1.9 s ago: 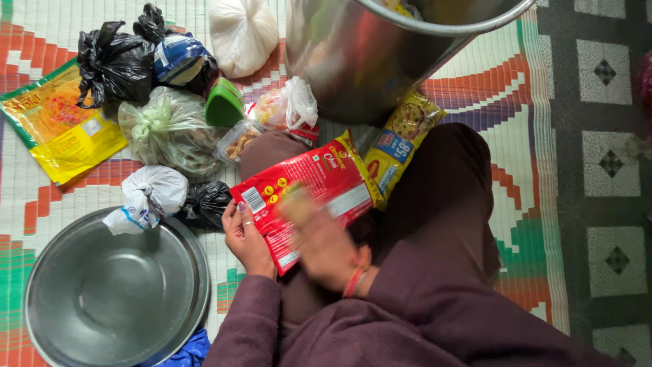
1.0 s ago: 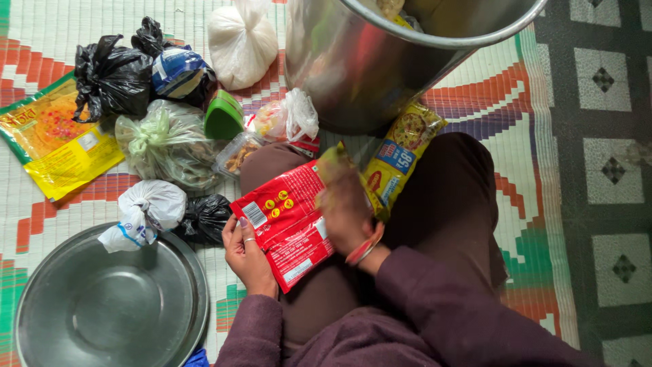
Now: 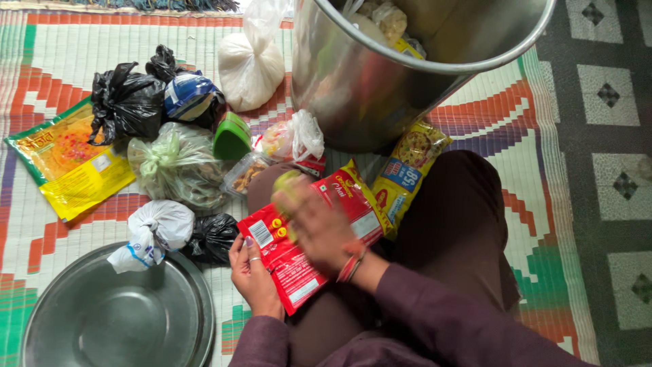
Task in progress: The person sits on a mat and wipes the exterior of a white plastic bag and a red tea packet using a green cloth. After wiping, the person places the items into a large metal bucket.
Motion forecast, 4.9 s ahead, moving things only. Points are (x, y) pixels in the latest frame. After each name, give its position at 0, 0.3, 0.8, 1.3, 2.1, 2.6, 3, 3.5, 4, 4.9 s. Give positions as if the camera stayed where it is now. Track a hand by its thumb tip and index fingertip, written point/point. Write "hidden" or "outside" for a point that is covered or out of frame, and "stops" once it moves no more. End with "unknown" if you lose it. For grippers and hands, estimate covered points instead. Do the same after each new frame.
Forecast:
green cloth: (290, 192) (344, 175) (296, 246) (358, 185) (288, 268) (336, 178) (369, 214) (300, 194) (302, 239) (306, 237)
right hand: (294, 225)/(280, 193) (344, 183)/(344, 161) (302, 285)/(289, 245) (355, 198)/(355, 174) (299, 304)/(273, 272) (329, 202)/(326, 184) (358, 226)/(367, 194) (307, 222)/(299, 198) (298, 286)/(289, 241) (304, 281)/(294, 238)

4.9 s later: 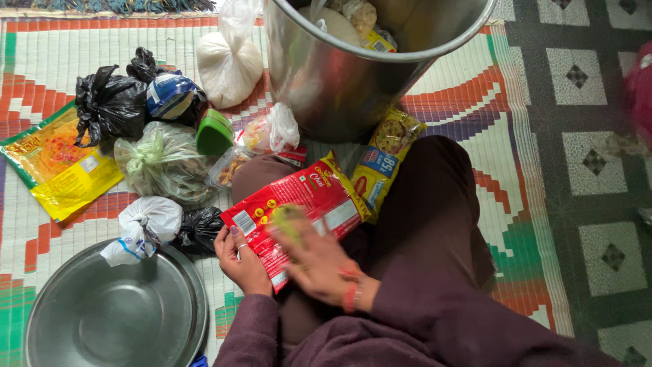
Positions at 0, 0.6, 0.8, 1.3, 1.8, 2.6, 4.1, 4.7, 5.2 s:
red tea packet: (296, 216) (293, 221) (296, 218) (288, 239) (285, 250) (282, 237) (282, 229) (279, 236) (279, 228)
green cloth: (287, 223) (350, 204) (355, 200) (296, 185) (287, 171) (287, 197) (255, 207) (267, 207) (261, 214)
left hand: (235, 230)/(243, 225) (234, 227)/(242, 222) (235, 234)/(228, 223) (285, 209)/(281, 192) (260, 217)/(251, 205) (254, 204)/(248, 196) (222, 211)/(239, 198) (231, 210)/(239, 199) (236, 211)/(238, 200)
right hand: (288, 265)/(276, 225) (329, 187)/(339, 163) (332, 190)/(343, 160) (293, 212)/(268, 168) (288, 176)/(280, 159) (276, 226)/(276, 187) (253, 245)/(237, 210) (252, 167)/(247, 143) (262, 247)/(243, 215)

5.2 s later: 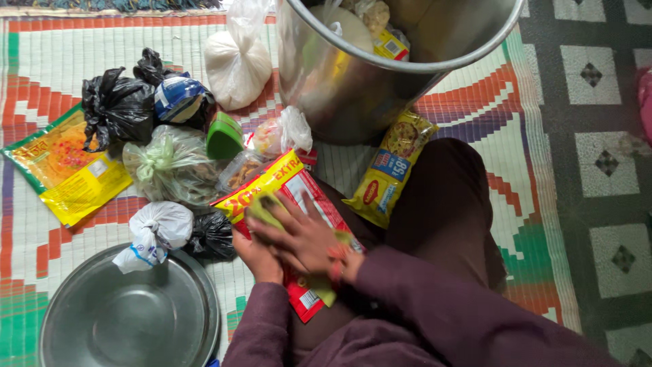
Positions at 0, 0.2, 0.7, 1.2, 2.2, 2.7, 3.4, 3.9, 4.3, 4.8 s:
red tea packet: (290, 231) (290, 234) (289, 227) (289, 228) (289, 230) (305, 207) (327, 165) (302, 214) stops
green cloth: (273, 218) (256, 190) (286, 205) (302, 189) (325, 208) (366, 213) (384, 211) (300, 210) (298, 243) (315, 190)
left hand: (247, 214)/(249, 202) (250, 213)/(250, 203) (241, 212)/(253, 203) (242, 211)/(250, 201) (239, 212)/(251, 200) (292, 201)/(282, 188) (292, 176)/(257, 142) (269, 212)/(267, 198) (266, 230)/(266, 216) (267, 225)/(266, 213)
right hand: (274, 252)/(255, 220) (248, 189)/(239, 164) (288, 235)/(273, 207) (276, 249)/(266, 214) (315, 205)/(323, 184) (339, 180)/(331, 168) (357, 170)/(360, 138) (301, 251)/(287, 235) (278, 256)/(273, 213) (309, 195)/(303, 174)

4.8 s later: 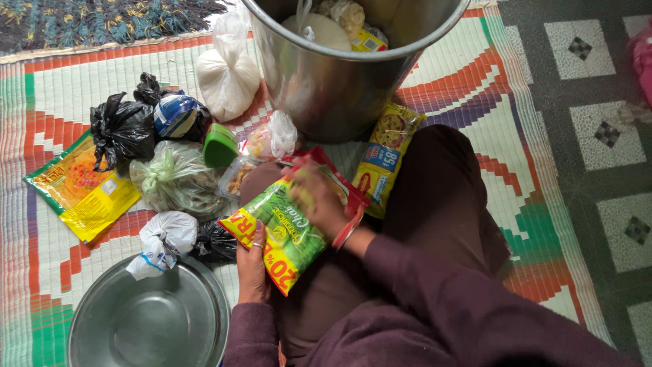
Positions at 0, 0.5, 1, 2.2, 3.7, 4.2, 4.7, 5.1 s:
green cloth: (302, 190) (255, 226) (302, 178) (266, 206) (269, 202) (308, 173) (310, 184) (266, 200)
right hand: (296, 194)/(288, 175) (257, 250)/(243, 215) (311, 183)/(300, 167) (283, 237)/(260, 204) (272, 240)/(261, 211) (309, 198)/(299, 182) (309, 179)/(299, 172) (279, 229)/(260, 207)

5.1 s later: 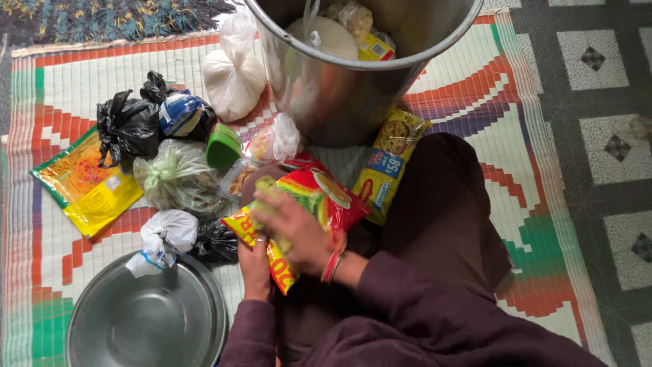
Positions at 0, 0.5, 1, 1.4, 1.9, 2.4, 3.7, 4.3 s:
green cloth: (268, 200) (324, 178) (280, 187) (320, 183) (252, 210) (257, 236) (256, 204) (323, 187)
left hand: (263, 227)/(256, 215) (264, 226)/(262, 217) (263, 227)/(261, 218) (261, 226)/(256, 217) (242, 231)/(248, 215) (229, 240)/(254, 224) (231, 232)/(247, 212) (230, 232)/(251, 216)
right hand: (280, 229)/(261, 207) (321, 176)/(319, 170) (275, 211)/(262, 189) (321, 177)/(317, 172) (242, 256)/(234, 215) (252, 293)/(240, 246) (250, 253)/(239, 213) (318, 199)/(324, 174)

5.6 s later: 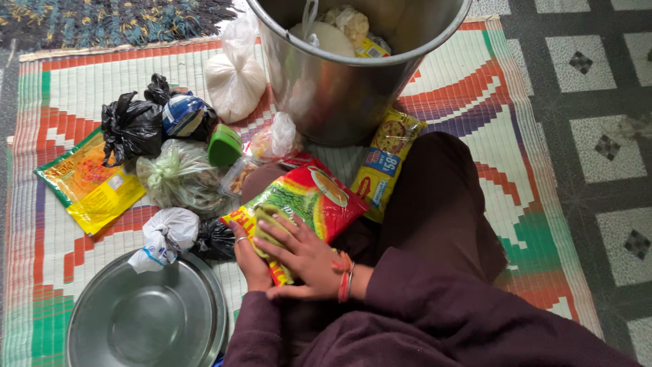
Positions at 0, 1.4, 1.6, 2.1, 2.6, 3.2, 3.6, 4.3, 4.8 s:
red tea packet: (295, 216) (303, 194) (300, 200) (298, 194) (296, 199) (298, 196) (298, 199) (289, 214) (280, 221)
green cloth: (271, 230) (261, 183) (301, 161) (281, 195) (340, 187) (274, 167) (288, 181) (348, 182) (311, 198)
left hand: (229, 225)/(256, 213) (260, 214)/(247, 195) (269, 212)/(257, 191) (273, 217)/(252, 193) (268, 214)/(256, 193) (268, 219)/(253, 197) (270, 217)/(254, 196) (235, 228)/(232, 206) (296, 217)/(278, 191)
right hand: (276, 294)/(260, 242) (261, 217)/(249, 190) (302, 171)/(289, 155) (278, 234)/(266, 203) (334, 195)/(330, 176) (249, 190)/(244, 162) (276, 217)/(271, 184) (334, 196)/(339, 171) (289, 235)/(285, 198)

